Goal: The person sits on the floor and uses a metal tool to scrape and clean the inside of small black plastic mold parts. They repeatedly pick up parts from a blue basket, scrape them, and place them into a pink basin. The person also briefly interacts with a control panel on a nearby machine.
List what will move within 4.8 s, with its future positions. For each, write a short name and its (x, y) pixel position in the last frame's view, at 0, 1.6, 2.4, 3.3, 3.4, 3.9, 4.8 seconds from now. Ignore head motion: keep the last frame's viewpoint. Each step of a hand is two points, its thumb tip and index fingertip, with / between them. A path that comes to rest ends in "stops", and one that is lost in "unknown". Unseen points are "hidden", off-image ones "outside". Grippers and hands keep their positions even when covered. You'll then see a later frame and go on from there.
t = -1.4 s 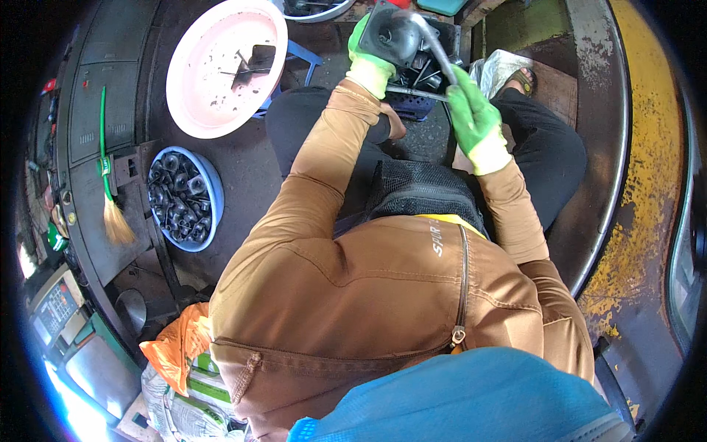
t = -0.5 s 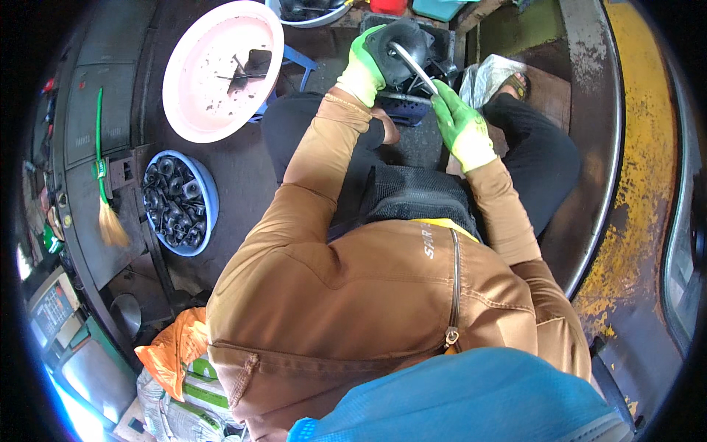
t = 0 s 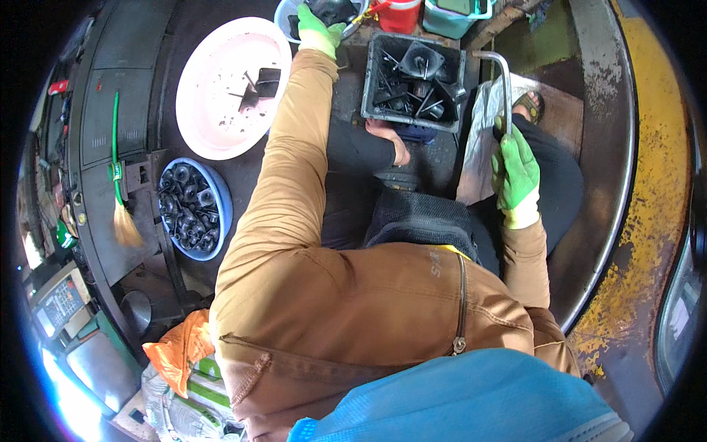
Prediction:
bent metal rod tool: (507, 102) (446, 52) (428, 104) (431, 90) (442, 82) (431, 98) (437, 95)
black plastic horn part: (421, 61) (414, 71) (405, 84) (404, 72) (402, 71) (412, 69) (415, 66)
left hand: (331, 3)/(310, 12) (432, 89)/(422, 55) (417, 89)/(408, 74) (417, 78)/(408, 64) (417, 77)/(406, 63) (427, 78)/(419, 62) (430, 75)/(422, 57)
right hand: (503, 143)/(499, 125) (445, 76)/(444, 70) (437, 123)/(441, 115) (436, 116)/(442, 110) (440, 114)/(443, 106) (437, 119)/(442, 113) (443, 119)/(446, 114)

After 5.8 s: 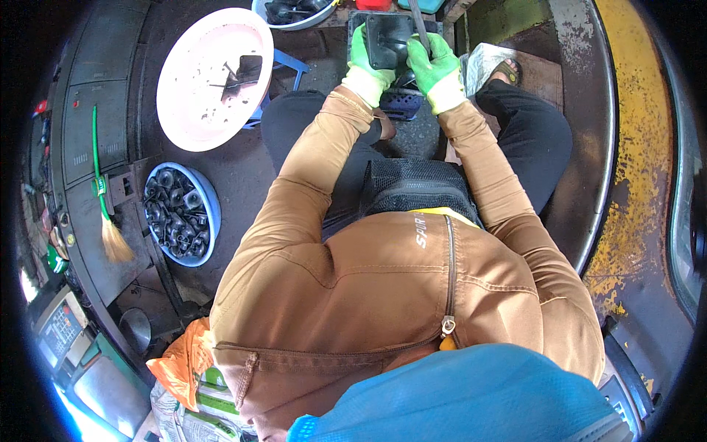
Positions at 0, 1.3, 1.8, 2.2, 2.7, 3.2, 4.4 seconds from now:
bent metal rod tool: (421, 30) (467, 27) (436, 42) (443, 52) (458, 48) (414, 60) (449, 43)
black plastic horn part: (390, 42) (413, 39) (380, 32) (385, 41) (386, 36) (381, 39) (360, 25)
left hand: (395, 32)/(398, 23) (420, 47)/(398, 13) (393, 42)/(383, 18) (397, 53)/(391, 32) (387, 33)/(379, 21) (400, 39)/(396, 22) (388, 28)/(373, 12)
right hand: (409, 45)/(411, 42) (436, 44)/(435, 47) (438, 78)/(434, 67) (435, 84)/(433, 77) (450, 83)/(447, 69) (433, 85)/(435, 69) (451, 81)/(452, 60)

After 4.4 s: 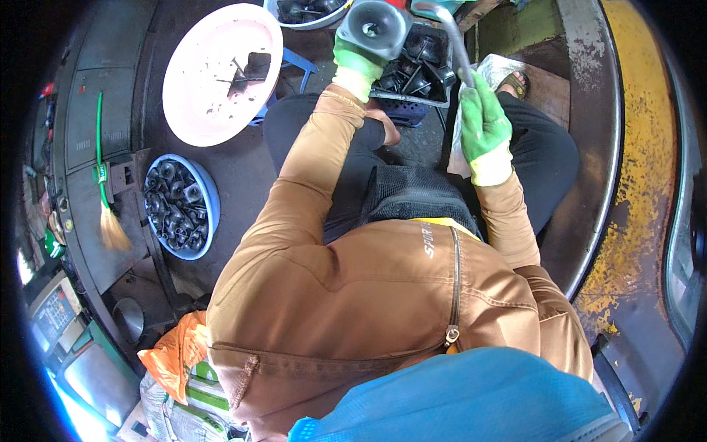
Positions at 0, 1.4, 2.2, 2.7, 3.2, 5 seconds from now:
bent metal rod tool: (461, 55) (422, 72) (425, 69) (456, 67) (421, 76) (420, 80)
black plastic horn part: (372, 30) (394, 48) (391, 47) (392, 47) (401, 54) (402, 60)
left hand: (400, 35)/(386, 18) (407, 45)/(400, 20) (399, 44)/(398, 29) (372, 21)/(387, 20) (389, 26)/(399, 25) (386, 20)/(404, 16)
right hand: (460, 94)/(463, 72) (438, 99)/(440, 84) (442, 99)/(445, 82) (447, 103)/(449, 82) (439, 101)/(442, 83) (436, 108)/(439, 90)

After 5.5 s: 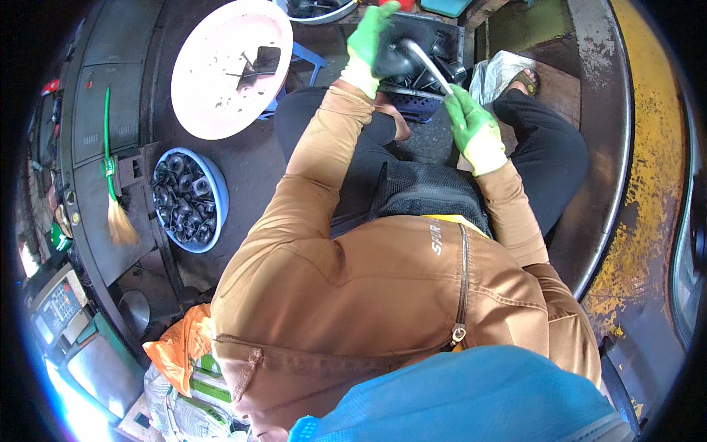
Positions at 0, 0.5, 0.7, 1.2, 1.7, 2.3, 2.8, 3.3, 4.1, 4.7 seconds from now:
bent metal rod tool: (435, 72) (512, 80) (509, 78) (511, 82) (511, 62) (468, 60) (438, 62) (435, 68) (469, 42) hidden
black plastic horn part: (393, 55) outside outside hidden hidden hidden hidden hidden hidden hidden
black plastic horn part: hidden (451, 67) (451, 67) (451, 67) (462, 44) (414, 47) (412, 48) (408, 51) (407, 59) (385, 67)
left hand: (398, 28)/(410, 18) (299, 1)/outside outside (430, 58)/(438, 45) (441, 53)/(458, 38) (431, 58)/(421, 36) (427, 55)/(415, 44) (423, 59)/(414, 46) (419, 44)/(433, 46) (406, 65)/(403, 62)
right hand: (449, 100)/(449, 89) (512, 108)/(499, 99) (512, 104)/(492, 99) (513, 105)/(494, 96) (507, 72)/(487, 73) (460, 85)/(462, 76) (445, 91)/(449, 81) (444, 89)/(447, 83) (472, 81)/(475, 65) unknown

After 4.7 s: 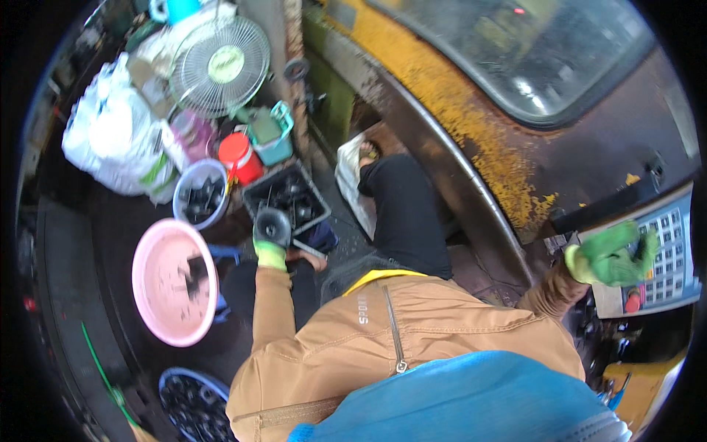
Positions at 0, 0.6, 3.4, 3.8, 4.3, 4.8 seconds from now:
black plastic horn part: (272, 228) (281, 217) hidden hidden hidden hidden
yellow sliding machine door with window: (530, 72) (530, 72) hidden hidden (377, 13) (385, 40)
left hand: (282, 217)/(280, 216) (289, 213)/(286, 212) (263, 191)/(269, 196) (225, 255)/(232, 255) (235, 227)/(244, 221) (229, 278)/(219, 271)
right hand: (615, 201)/(636, 203) (579, 105)/(564, 92) unknown

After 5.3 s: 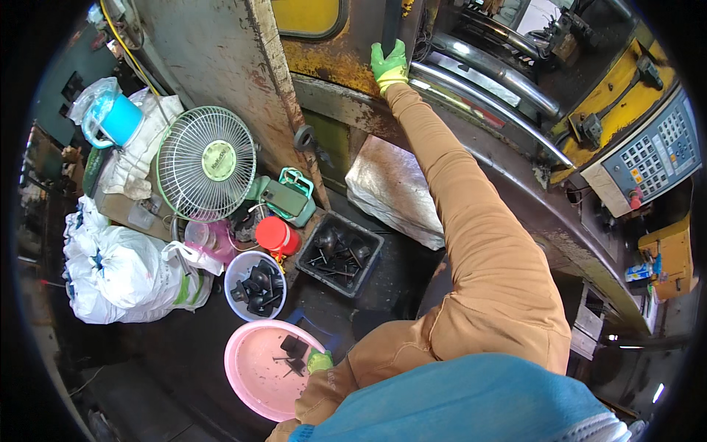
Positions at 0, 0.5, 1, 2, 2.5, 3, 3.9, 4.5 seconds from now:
yellow sliding machine door with window: (331, 33) (332, 14) outside (468, 33) (466, 31) (464, 28) (468, 25) (478, 4)
left hand: (327, 351)/(316, 351) (323, 347)/(306, 344) (491, 158)/(472, 121) (567, 123)/(560, 119) (568, 122)/(558, 117) (566, 122)/(557, 117) (565, 123)/(555, 117) (555, 122)/(551, 113)
right hand: (373, 45)/(390, 39) (385, 57)/(404, 47) (474, 96)/(494, 87) (635, 144)/(643, 125) (622, 186)/(633, 165) (609, 176)/(615, 155) stops

